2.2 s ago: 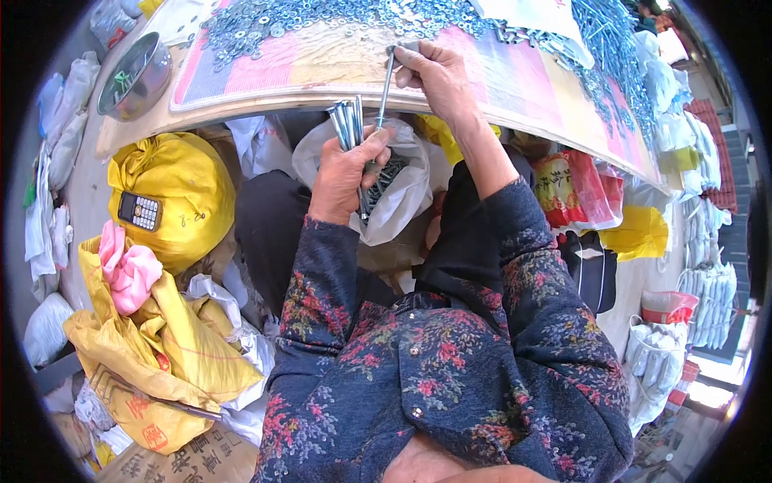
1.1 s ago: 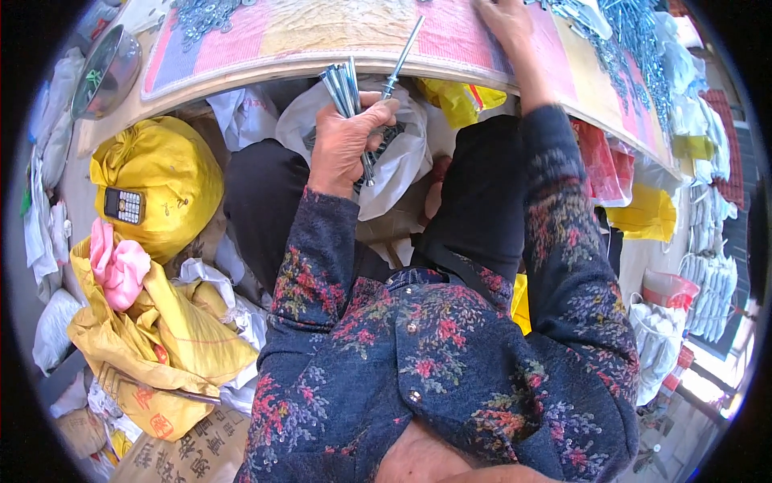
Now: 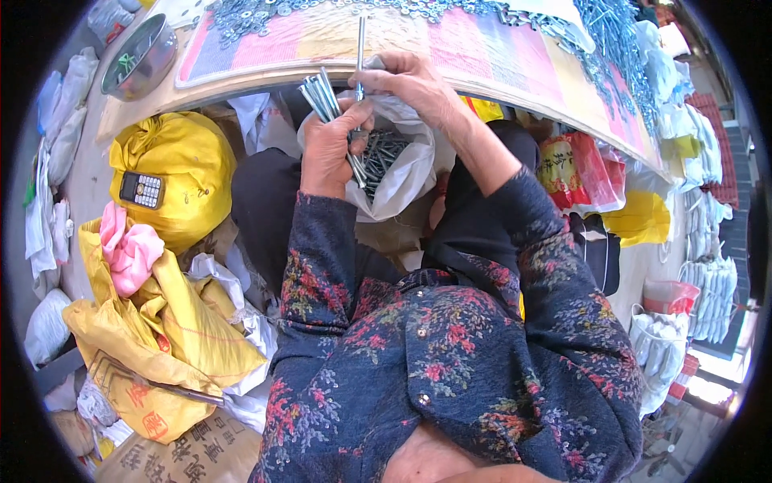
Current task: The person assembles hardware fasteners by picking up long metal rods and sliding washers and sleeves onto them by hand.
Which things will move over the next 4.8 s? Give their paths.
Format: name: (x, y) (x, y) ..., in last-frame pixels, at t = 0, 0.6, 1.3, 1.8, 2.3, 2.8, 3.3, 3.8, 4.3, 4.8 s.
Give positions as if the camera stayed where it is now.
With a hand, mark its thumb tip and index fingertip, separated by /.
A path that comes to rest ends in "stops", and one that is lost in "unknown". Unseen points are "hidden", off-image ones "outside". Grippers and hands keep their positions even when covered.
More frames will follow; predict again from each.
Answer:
bundle of long metal bolts: (328, 109) (334, 106) (313, 120) (281, 122) (303, 122) (357, 133) (376, 126) (381, 114) (371, 117) (360, 119)
long metal bolt: (359, 63) (376, 59) (342, 65) (305, 75) (342, 78) hidden hidden hidden hidden hidden
long metal bolt: hidden hidden hidden hidden hidden hidden (416, 93) (424, 80) (409, 80) (399, 82)
short metal sleeve: hidden hidden hidden hidden hidden hidden hidden hidden (462, 24) (441, 52)
left hand: (370, 105)/(369, 105) (367, 101)/(362, 100) (344, 109)/(349, 106) (313, 113)/(316, 107) (337, 122)/(336, 128) (387, 134)/(387, 135) (401, 124)/(403, 135) (412, 112)/(416, 123) (402, 115)/(408, 120) (391, 117)/(398, 126)
right hand: (370, 69)/(363, 74) (382, 47)/(362, 45) (367, 61)/(348, 57) (344, 106)/(331, 95) (331, 112)/(335, 109) (374, 97)/(376, 102) (467, 19)/(471, 30) (501, 13)/(497, 9) (478, 24)/(470, 26) (442, 49)/(444, 43)

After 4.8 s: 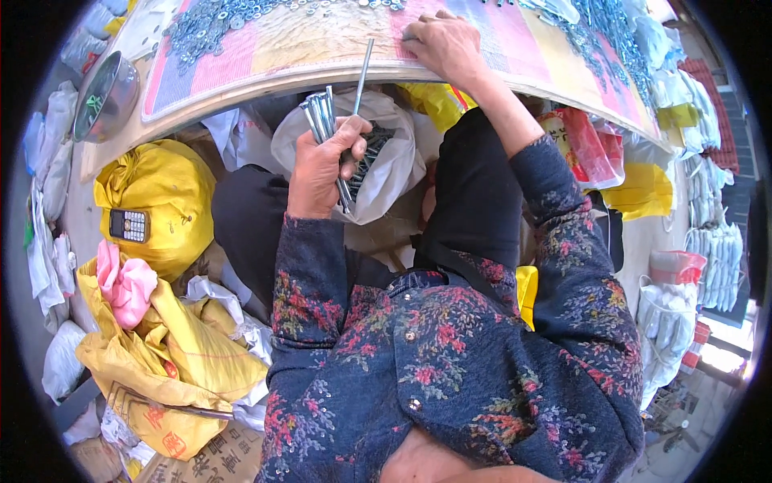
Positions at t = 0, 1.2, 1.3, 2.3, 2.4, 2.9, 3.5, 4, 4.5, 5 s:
bundle of long metal bolts: (324, 128) (299, 135) (291, 134) (267, 139) (274, 137) (300, 119) (280, 117) (309, 116) (336, 119) (337, 117)
long metal bolt: (362, 82) (333, 81) (327, 79) (280, 88) (288, 85) (323, 69) (295, 66) (339, 64) (365, 74) (376, 73)
short metal sleeve: (409, 40) (339, 38) (331, 37) hidden hidden hidden hidden hidden hidden hidden
left hand: (357, 121)/(366, 128) (332, 131)/(339, 131) (325, 128)/(332, 127) (294, 117)/(307, 115) (300, 114)/(313, 114) (332, 107)/(337, 107) (308, 100)/(316, 98) (346, 105)/(350, 105) (370, 113)/(371, 116) (378, 114)/(374, 114)
right hand: (408, 37)/(411, 30) (331, 48)/(331, 50) (324, 45)/(322, 49) (334, 19)/(333, 12) (333, 23)/(333, 14) (321, 21)/(320, 37) (308, 11)/(314, 4) (345, 31)/(337, 41) (383, 32)/(388, 34) outside

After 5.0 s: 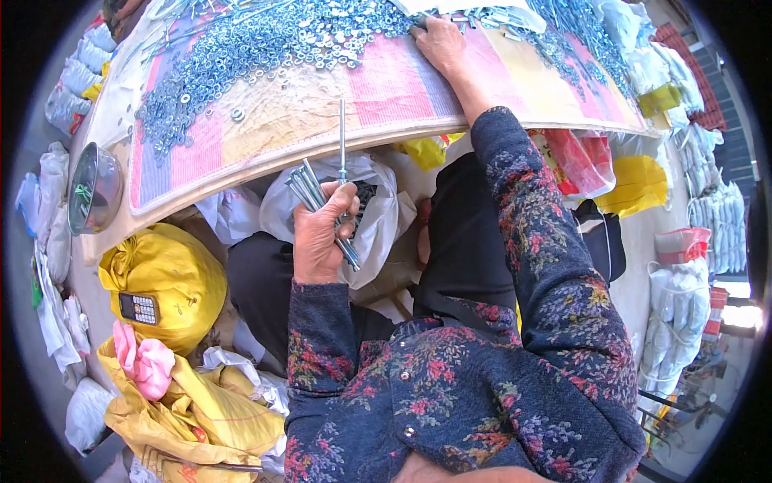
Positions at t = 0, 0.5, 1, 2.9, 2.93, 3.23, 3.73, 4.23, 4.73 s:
bundle of long metal bolts: (312, 198) (309, 194) (292, 207) (258, 226) (265, 222) (312, 222) (335, 213) (329, 209) (307, 219)
long metal bolt: (343, 145) (340, 141) (318, 157) hidden hidden hidden hidden hidden hidden
long metal bolt: hidden hidden hidden hidden hidden hidden (367, 163) (352, 156) (335, 164)
short metal sleeve: hidden hidden hidden hidden hidden hidden hidden (412, 55) (338, 110)
left hand: (351, 189)/(348, 187) (346, 188)/(347, 187) (329, 197)/(327, 199) (297, 218)/(301, 220) (299, 221)/(304, 225) (334, 213)/(345, 207) (357, 203)/(368, 216) (356, 196)/(369, 198) (336, 214)/(347, 219)
right hand: (410, 28)/(419, 21) (371, 62)/(377, 69) (310, 142)/(328, 145) (301, 199)/(312, 187) (301, 200)/(310, 183) (318, 169)/(325, 174) (461, 21)/(465, 27) (420, 47)/(405, 50) (342, 97)/(333, 107)

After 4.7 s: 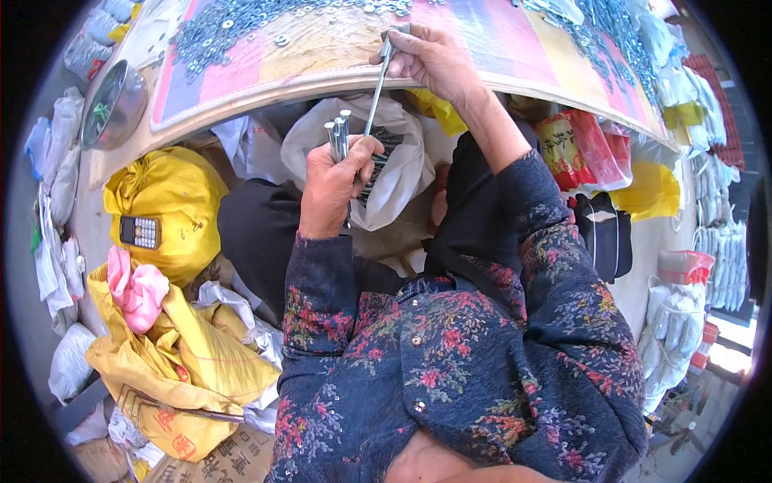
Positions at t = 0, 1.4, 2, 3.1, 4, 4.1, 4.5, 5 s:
bundle of long metal bolts: (340, 142) (287, 136) (318, 129) (339, 131) (340, 130) (339, 129) (331, 136) (292, 132)
long metal bolt: (378, 93) (302, 89) (341, 80) (364, 81) (374, 85) (376, 84) (371, 92) (324, 87)
left hand: (370, 141)/(380, 150) (301, 120)/(316, 115) (351, 119)/(360, 117) (373, 121)/(378, 121) (380, 125)/(373, 125) (381, 127)/(375, 126) (370, 134)/(368, 134) (332, 124)/(327, 126)
right hand: (394, 35)/(382, 43) (305, 5)/(307, 10) (345, 40)/(342, 50) (365, 32)/(363, 47) (431, 1)/(441, 8) (416, 12)/(420, 20) (374, 53)/(377, 53) (336, 65)/(308, 86)

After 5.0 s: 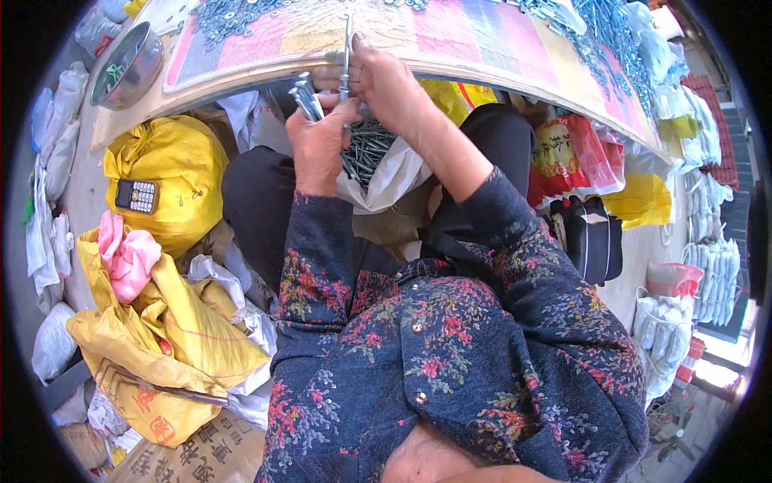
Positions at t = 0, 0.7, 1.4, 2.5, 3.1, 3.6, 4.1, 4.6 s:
bundle of long metal bolts: (309, 101) (307, 103) (272, 117) (329, 124) (291, 154) (336, 141) (280, 154) (285, 152)
long metal bolt: (346, 60) (347, 58) (283, 61) hidden hidden hidden hidden hidden
left hand: (348, 97)/(343, 99) (339, 99)/(335, 97) (317, 99)/(313, 94) (352, 137)/(358, 143) (263, 117)/(307, 101) (318, 98)/(338, 93) (284, 120)/(299, 124) (288, 131)/(306, 135)
right hand: (364, 39)/(331, 58) (353, 67)/(338, 60) (335, 83)/(310, 91) (332, 125)/(324, 110) (360, 21)/(354, 29) (401, 143)/(408, 122) (340, 155)/(338, 149) (331, 202)/(322, 195)

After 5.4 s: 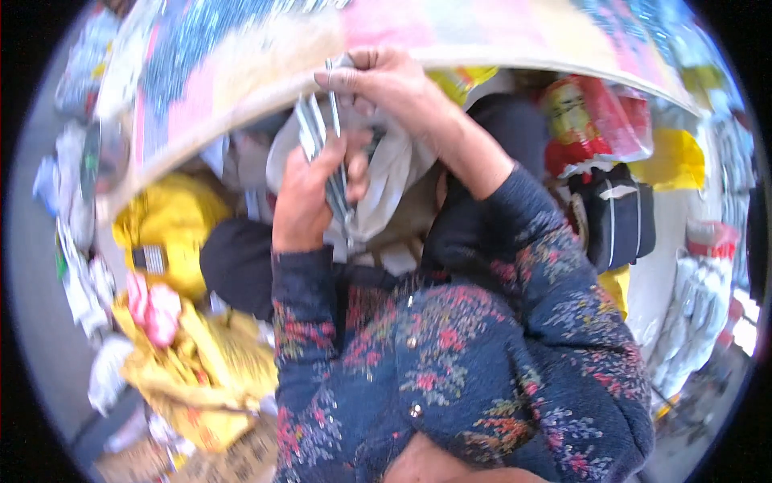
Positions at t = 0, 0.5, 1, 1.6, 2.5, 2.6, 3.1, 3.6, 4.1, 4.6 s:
bundle of long metal bolts: (318, 145) (346, 129) (311, 132) (303, 140) (255, 160) (255, 159) (203, 178) (235, 163) (281, 142) (277, 153)
long metal bolt: (334, 109) (391, 79) (340, 74) (340, 98) (256, 109) (256, 107) (197, 138) (226, 117) (295, 91) (287, 93)
short metal sleeve: hidden hidden outside (358, 51) hidden hidden hidden hidden hidden hidden
left hand: (340, 131)/(360, 140) (370, 120)/(381, 136) (338, 119)/(352, 127) (331, 138)/(346, 149) (273, 139)/(287, 132) (275, 142)/(287, 135) (218, 157)/(219, 148) (245, 149)/(260, 140) (303, 129)/(315, 132) (306, 133)/(305, 134)
right hand: (323, 77)/(331, 89) outside outside (354, 35)/(356, 43) (260, 46)/(273, 41) (249, 59)/(256, 71) (194, 76)/(189, 65) (227, 76)/(239, 80) (275, 36)/(278, 51) (373, 0)/outside

